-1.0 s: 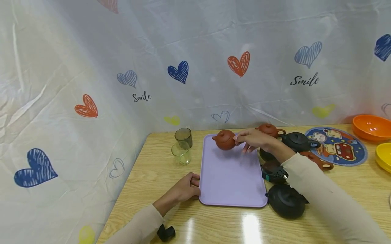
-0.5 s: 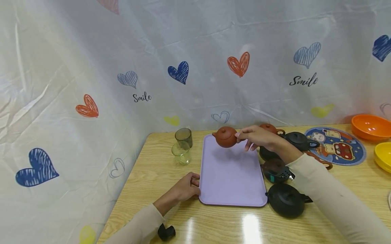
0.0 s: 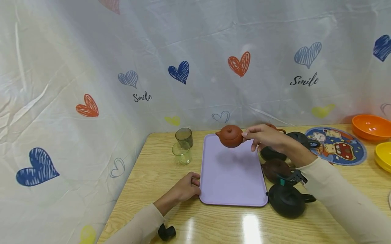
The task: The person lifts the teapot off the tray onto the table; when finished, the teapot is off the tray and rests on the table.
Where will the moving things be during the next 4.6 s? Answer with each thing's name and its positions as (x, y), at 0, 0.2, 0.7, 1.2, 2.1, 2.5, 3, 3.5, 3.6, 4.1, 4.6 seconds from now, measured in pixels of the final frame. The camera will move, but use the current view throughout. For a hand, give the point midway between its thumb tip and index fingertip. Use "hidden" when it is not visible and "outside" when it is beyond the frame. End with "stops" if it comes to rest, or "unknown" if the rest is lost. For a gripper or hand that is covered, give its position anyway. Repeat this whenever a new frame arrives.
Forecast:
reddish-brown clay teapot: (231, 136) (235, 136) (245, 139) (252, 140) (278, 157) (292, 163) (312, 173) (325, 182) (325, 182) hidden hidden
right hand: (242, 138) (246, 138) (258, 141) (268, 144) (296, 163) (310, 168) (332, 179) (345, 190) (345, 191) unknown

